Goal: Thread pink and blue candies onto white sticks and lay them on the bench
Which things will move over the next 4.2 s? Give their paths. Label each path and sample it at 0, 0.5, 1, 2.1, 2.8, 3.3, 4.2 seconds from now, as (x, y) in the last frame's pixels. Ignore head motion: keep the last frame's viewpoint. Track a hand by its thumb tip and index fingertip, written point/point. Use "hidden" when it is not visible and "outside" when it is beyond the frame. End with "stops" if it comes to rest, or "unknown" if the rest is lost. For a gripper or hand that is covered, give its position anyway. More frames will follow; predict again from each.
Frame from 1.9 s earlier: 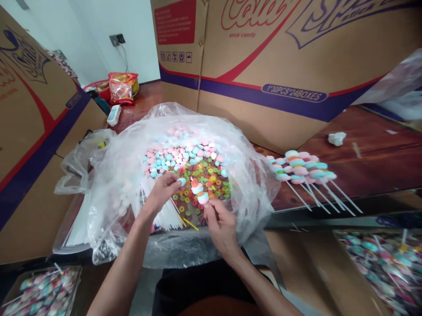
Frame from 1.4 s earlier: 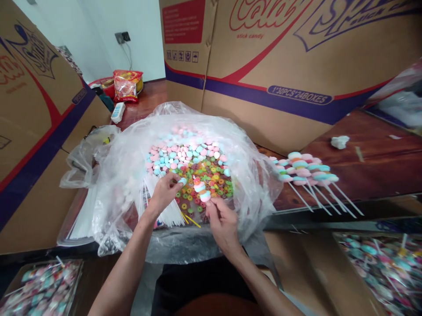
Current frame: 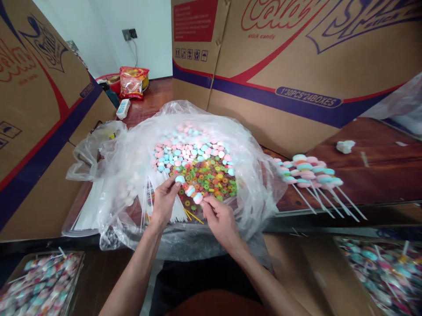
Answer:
white stick threaded with candies: (196, 197) (197, 196) (200, 196) (300, 176) hidden hidden hidden
blue and white candy: (180, 179) (184, 181) (188, 183) hidden hidden hidden hidden
white stick threaded with candies: hidden hidden hidden hidden hidden (180, 189) (206, 190)
left hand: (181, 182)/(179, 173) (184, 185)/(185, 177) (188, 187)/(188, 180) (162, 187)/(161, 183) (159, 183)/(159, 178) (179, 162)/(178, 162) (194, 154)/(199, 153)
right hand: (202, 202)/(201, 210) (203, 201)/(201, 209) (206, 202)/(201, 209) (302, 177)/(298, 181) (179, 195)/(173, 192) (185, 199)/(181, 195) (204, 195)/(203, 194)

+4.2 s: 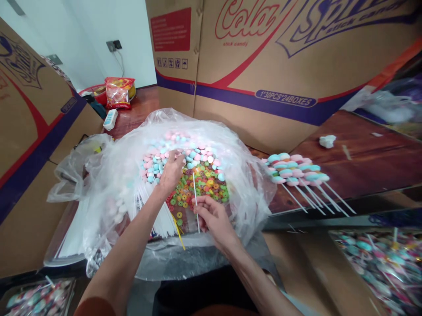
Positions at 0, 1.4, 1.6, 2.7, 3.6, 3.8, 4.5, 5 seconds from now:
white stick threaded with candies: (196, 200) (187, 215) (191, 220) (194, 203) (190, 204) (191, 202) (188, 204) (187, 206)
pink and white candy: hidden (175, 197) (180, 202) (190, 195) (184, 196) (186, 195) (182, 197) (183, 198)
left hand: (183, 163)/(188, 160) (177, 199)/(177, 193) (181, 206)/(184, 198) (178, 190)/(182, 187) (178, 186)/(175, 185) (180, 187)/(178, 186) (174, 185)/(172, 184) (180, 189)/(175, 186)
right hand: (194, 206)/(194, 204) (184, 213)/(186, 224) (183, 210)/(186, 222) (194, 206)/(188, 203) (193, 207)/(188, 212) (192, 204)/(188, 210) (190, 208)/(187, 215) (190, 208)/(191, 220)

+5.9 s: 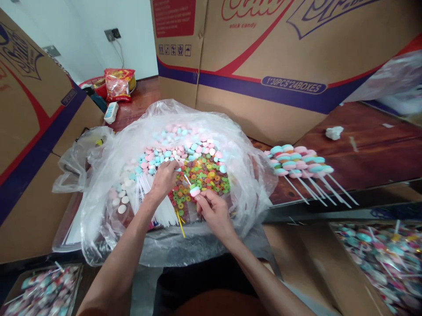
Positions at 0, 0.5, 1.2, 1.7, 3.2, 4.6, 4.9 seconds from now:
white stick threaded with candies: (196, 192) (195, 193) (194, 193) (200, 188) (192, 194) (200, 188) (205, 191)
pink and white candy: (194, 190) (194, 191) (193, 192) (199, 185) (191, 192) (199, 187) (205, 190)
blue and white candy: hidden hidden (177, 165) (189, 191) (180, 184) (194, 180) (200, 182)
left hand: (175, 172)/(180, 169) (176, 166)/(184, 160) (174, 167)/(178, 164) (192, 193)/(193, 189) (181, 186)/(182, 180) (182, 187)/(187, 178) (187, 191)/(191, 191)
right hand: (197, 195)/(197, 205) (196, 196)/(196, 205) (196, 197)/(195, 205) (198, 190)/(198, 199) (196, 199)/(193, 207) (200, 192)/(201, 203) (207, 195)/(208, 208)

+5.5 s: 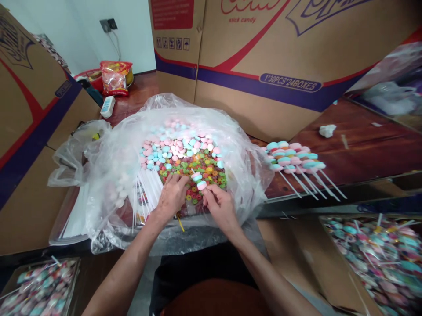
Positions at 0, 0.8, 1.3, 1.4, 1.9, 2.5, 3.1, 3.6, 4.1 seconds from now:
white stick threaded with candies: (202, 185) (192, 191) (192, 191) (192, 191) (194, 188) (193, 188) (192, 189) (197, 185) (200, 184)
pink and white candy: (202, 185) (192, 191) (192, 191) (192, 191) (194, 188) (193, 189) (193, 189) (197, 186) (200, 184)
blue and white candy: (196, 177) (185, 183) (186, 184) (187, 184) (189, 182) (187, 181) (187, 182) (193, 177) (196, 174)
orange ring candy: hidden (177, 176) (181, 179) (183, 180) (186, 177) (185, 177) (184, 177) (190, 173) hidden
blue and white candy: hidden hidden hidden hidden hidden hidden (164, 164) (178, 166) (190, 187)
left hand: (185, 185)/(191, 184) (180, 179)/(180, 173) (182, 178)/(176, 175) (183, 179)/(175, 176) (176, 167)/(177, 168) (166, 171)/(168, 165) (161, 165)/(167, 163) (177, 166)/(177, 162) (191, 190)/(189, 184)
right hand: (204, 190)/(204, 200) (197, 194)/(196, 203) (196, 195)/(195, 203) (196, 196)/(196, 205) (198, 193)/(196, 202) (197, 194)/(197, 204) (196, 194)/(195, 203) (200, 191)/(198, 200) (195, 192)/(198, 192)

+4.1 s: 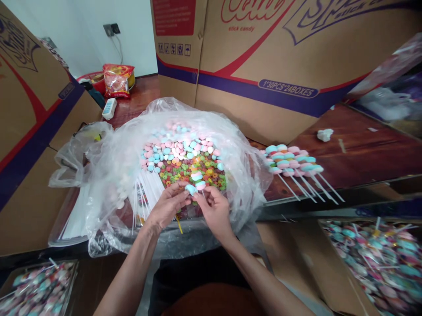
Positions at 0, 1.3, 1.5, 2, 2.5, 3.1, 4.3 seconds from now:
white stick threaded with candies: (200, 185) (199, 185) (198, 186) (197, 186) (187, 193) (188, 192) (239, 176)
pink and white candy: (200, 185) (199, 185) (198, 187) (197, 186) (188, 194) (190, 194) (241, 180)
blue and white candy: (196, 176) (195, 176) (193, 177) (192, 178) (181, 186) (183, 185) (234, 171)
blue and white candy: (191, 189) (192, 192) (189, 189) (186, 187) (171, 175) (176, 177) (227, 164)
left hand: (191, 192)/(190, 185) (193, 191)/(190, 188) (193, 189)/(191, 182) (189, 189)/(187, 182) (172, 178)/(170, 169) (173, 180)/(174, 174) (178, 181)/(176, 175)
right hand: (195, 194)/(198, 194) (197, 192)/(197, 196) (196, 193)/(196, 195) (197, 194)/(196, 198) (191, 198)/(192, 207) (193, 197)/(193, 206) (250, 188)/(239, 192)

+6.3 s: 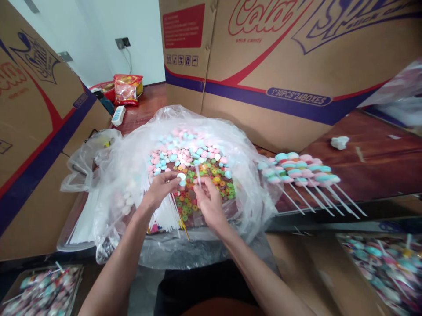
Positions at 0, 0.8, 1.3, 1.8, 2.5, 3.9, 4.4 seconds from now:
white stick: (199, 179) (201, 181) (200, 182) (191, 204) (191, 206) (215, 205) (214, 205)
blue and white candy: (181, 178) (190, 193) (187, 192) (181, 188) (182, 190) (210, 196) (209, 194)
left hand: (184, 178)/(183, 178) (193, 196)/(187, 190) (190, 195)/(188, 186) (182, 191)/(181, 182) (180, 193)/(180, 184) (191, 188)/(197, 188) (196, 182)/(201, 181)
right hand: (193, 187)/(191, 187) (195, 189)/(194, 192) (196, 191)/(191, 191) (198, 210)/(187, 207) (193, 209)/(186, 213) (212, 201)/(213, 212) (211, 202)/(210, 209)

